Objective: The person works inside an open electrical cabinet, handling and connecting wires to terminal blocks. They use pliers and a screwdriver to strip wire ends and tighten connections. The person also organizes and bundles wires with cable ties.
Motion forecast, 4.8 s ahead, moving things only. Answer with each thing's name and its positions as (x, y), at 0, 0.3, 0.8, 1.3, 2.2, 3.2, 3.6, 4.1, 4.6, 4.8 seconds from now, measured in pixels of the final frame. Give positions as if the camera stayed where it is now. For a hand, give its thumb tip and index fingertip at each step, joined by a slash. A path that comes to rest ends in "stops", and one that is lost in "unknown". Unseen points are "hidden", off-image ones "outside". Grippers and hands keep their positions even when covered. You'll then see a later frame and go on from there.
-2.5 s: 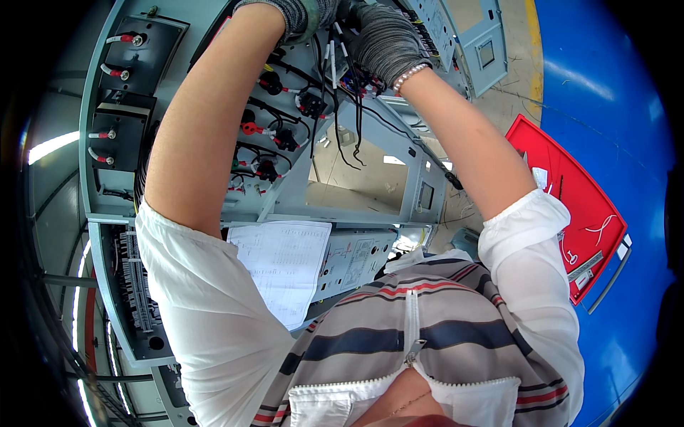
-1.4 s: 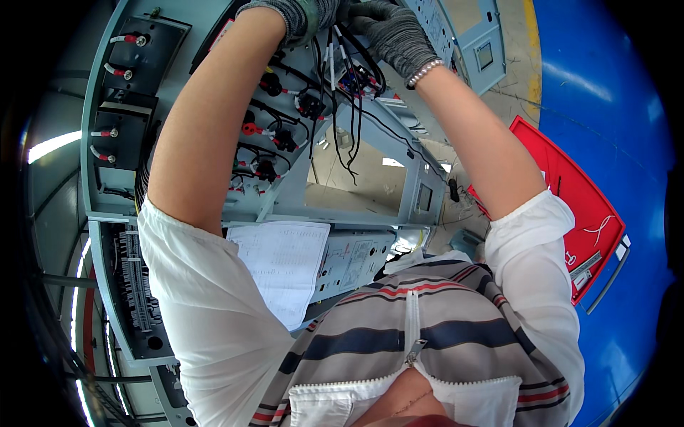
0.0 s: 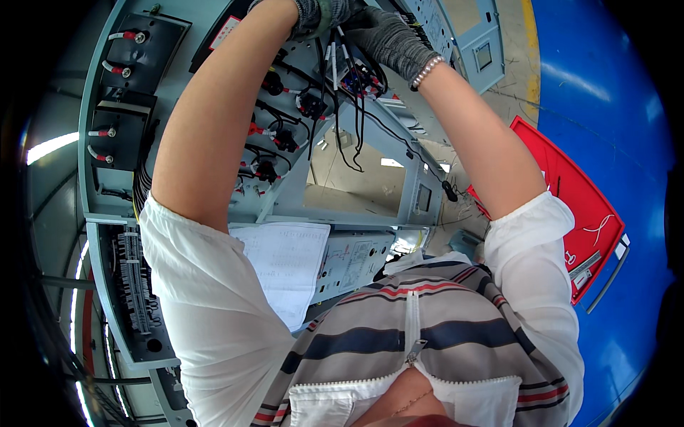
left hand: (327, 17)/(325, 19) (327, 18)/(327, 20) (330, 15)/(331, 16) (331, 17)/(329, 18) (330, 19)/(333, 18) (331, 21)/(330, 19) (332, 20)/(330, 18) (335, 19)/(332, 16) (340, 19)/(335, 15) (348, 16)/(341, 11)
right hand: (346, 35)/(350, 22) (344, 35)/(344, 28) (354, 41)/(351, 30) (342, 49)/(340, 30) (365, 19)/(360, 26) (345, 34)/(356, 41) (350, 30)/(357, 23) (358, 14)/(355, 22) outside/(370, 2) outside

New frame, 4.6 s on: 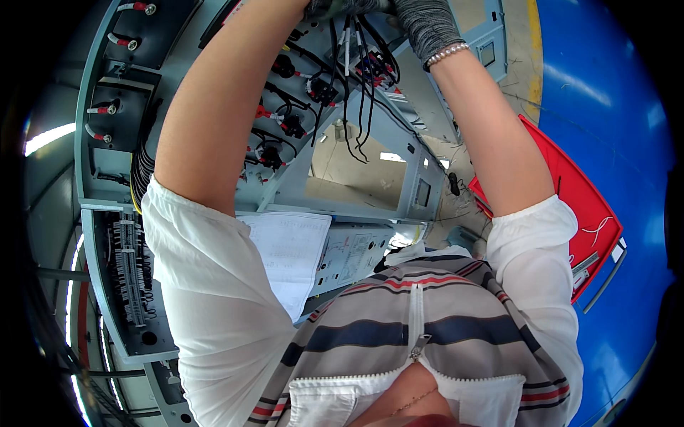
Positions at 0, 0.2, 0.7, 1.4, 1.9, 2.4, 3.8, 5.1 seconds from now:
black wire bundle with white sleeves: (351, 36) (357, 31) (346, 38) (346, 35) (343, 40) (344, 39) (384, 48) (386, 33)
long black and grey cable pair: (402, 122) (402, 122) (402, 122) (405, 124) (402, 123) (402, 123) (379, 99) (361, 75)
left hand: (356, 5)/(350, 1) (365, 2)/outside outside/(337, 0) outside outside outside (351, 132)/(349, 115) (344, 127)/(342, 115)
right hand: outside outside (375, 21)/(371, 16) (365, 7)/(370, 12) (364, 10)/(368, 11) (369, 10)/(373, 11) (355, 18)/(347, 7) (361, 11)/(354, 2)

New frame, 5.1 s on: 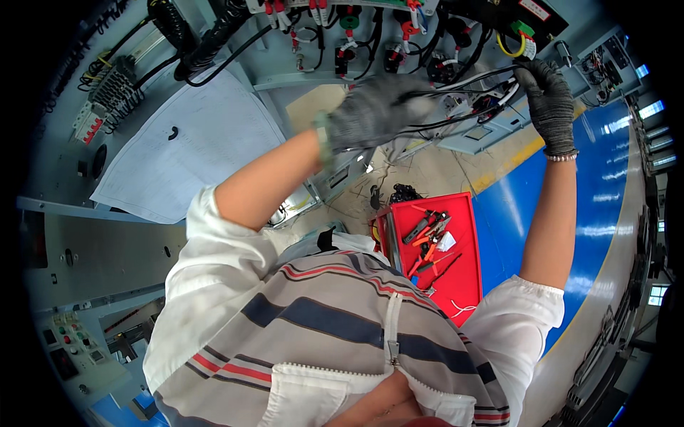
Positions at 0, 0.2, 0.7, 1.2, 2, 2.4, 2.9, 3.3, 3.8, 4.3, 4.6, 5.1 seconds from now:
black wire bundle with white sleeves: (507, 94) (506, 91) (513, 88) (501, 90) (489, 88) (491, 86) (494, 82) (493, 82) (501, 93) (491, 94) (480, 84) (496, 81)
long black and grey cable pair: (454, 85) (398, 77) (298, 74) (302, 57) (331, 45) (377, 85) (430, 44) (378, 93) (420, 108) (419, 108) (417, 117) (420, 112)
left hand: (434, 112)/(430, 99) (345, 106)/(350, 99) (235, 108)/(244, 97) (221, 91)/(234, 88) (211, 93)/(225, 89) (292, 132)/(306, 104) (417, 49)/(416, 35) (411, 23)/(411, 23) (468, 60)/(479, 50) (467, 42)/(480, 30) (457, 40)/(474, 39) (458, 41)/(474, 27)
right hand: (517, 71)/(518, 60) (514, 67)/(515, 57) (521, 65)/(524, 58) (519, 58)/(523, 50) (513, 53)/(518, 50) (516, 49)/(526, 49) (518, 46)/(528, 45) (521, 47)/(529, 45) (527, 52)/(534, 48) (513, 51)/(529, 46) (499, 44)/(525, 46) (522, 52)/(532, 49)

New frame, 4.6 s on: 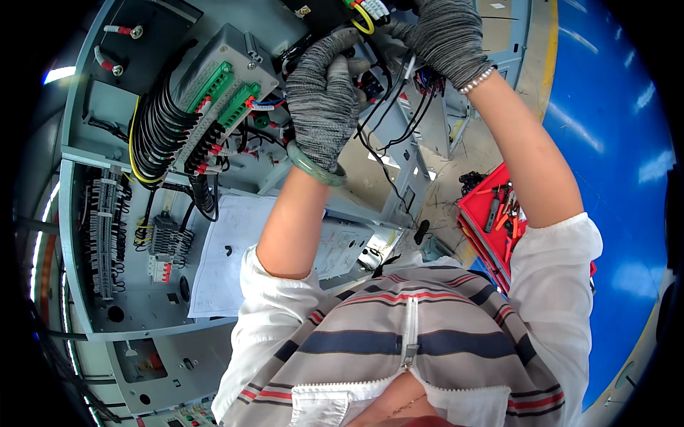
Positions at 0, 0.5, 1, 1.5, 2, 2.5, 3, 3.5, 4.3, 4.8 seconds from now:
black wire bundle with white sleeves: (409, 64) (417, 49) (415, 60) (419, 51) (419, 51) (419, 51) (397, 59) (431, 19) stops
long black and grey cable pair: (369, 147) (370, 140) (366, 139) (343, 134) (366, 153) (368, 138) (369, 119) (365, 126) (395, 168) (396, 166)
left hand: (341, 57)/(355, 39) (344, 55)/(345, 29) (336, 49)/(339, 31) (337, 48)/(345, 31) (351, 49)/(356, 29) (342, 54)/(347, 30) (337, 62)/(346, 40) (333, 54)/(336, 28) (331, 46)/(320, 26) unknown
right hand: (384, 16)/outside (405, 2)/outside (406, 19)/(408, 10) (346, 169)/(346, 156) (380, 199)/(379, 198) (439, 85)/(444, 71) (380, 9)/outside (414, 7)/outside (498, 254)/(498, 255) (515, 270)/(515, 271)

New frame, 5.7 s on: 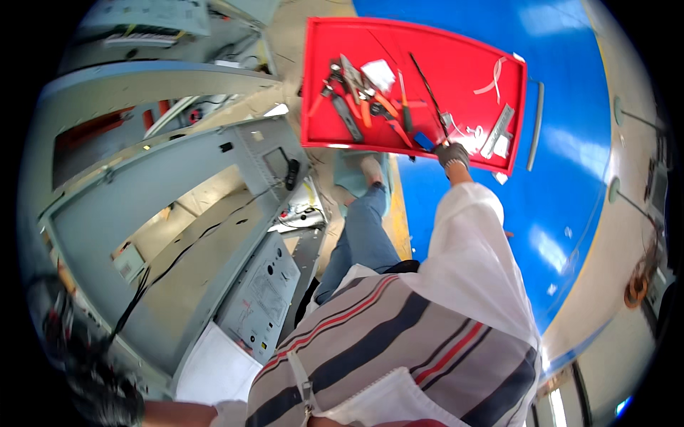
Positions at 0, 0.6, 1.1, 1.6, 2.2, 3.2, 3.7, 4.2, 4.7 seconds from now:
long black and grey cable pair: (176, 262) (105, 346) (98, 325) (102, 338) (102, 334) (90, 347) (99, 342) (108, 347) (106, 340)
black cable tie: (445, 135) (314, 173) hidden hidden hidden hidden hidden hidden hidden
right hand: (446, 146)/(450, 142) (134, 211)/(152, 203) unknown

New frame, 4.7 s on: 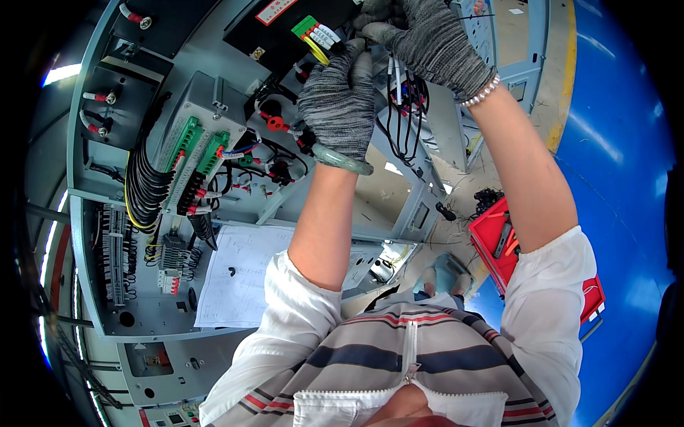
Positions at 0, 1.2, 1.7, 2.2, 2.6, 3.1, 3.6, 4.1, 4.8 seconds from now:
black wire bundle with white sleeves: (398, 75) (397, 86) (399, 92) (400, 96) (395, 107) (386, 95) (386, 97) (384, 85) (392, 87)
left hand: (366, 57)/(355, 45) (364, 51)/(352, 43) (365, 53)/(353, 41) (353, 62)/(363, 53) (355, 55)/(364, 67) (357, 56)/(366, 62) (346, 48)/(353, 44) (341, 59)/(352, 51) (341, 67)/(343, 49)
right hand: (381, 29)/(378, 12) (383, 27)/(381, 20) (370, 44)/(378, 43) (374, 45)/(381, 46) (373, 47)/(382, 46) (375, 48)/(378, 52) (371, 53)/(368, 64) (356, 31)/(365, 41) (353, 46)/(356, 46)

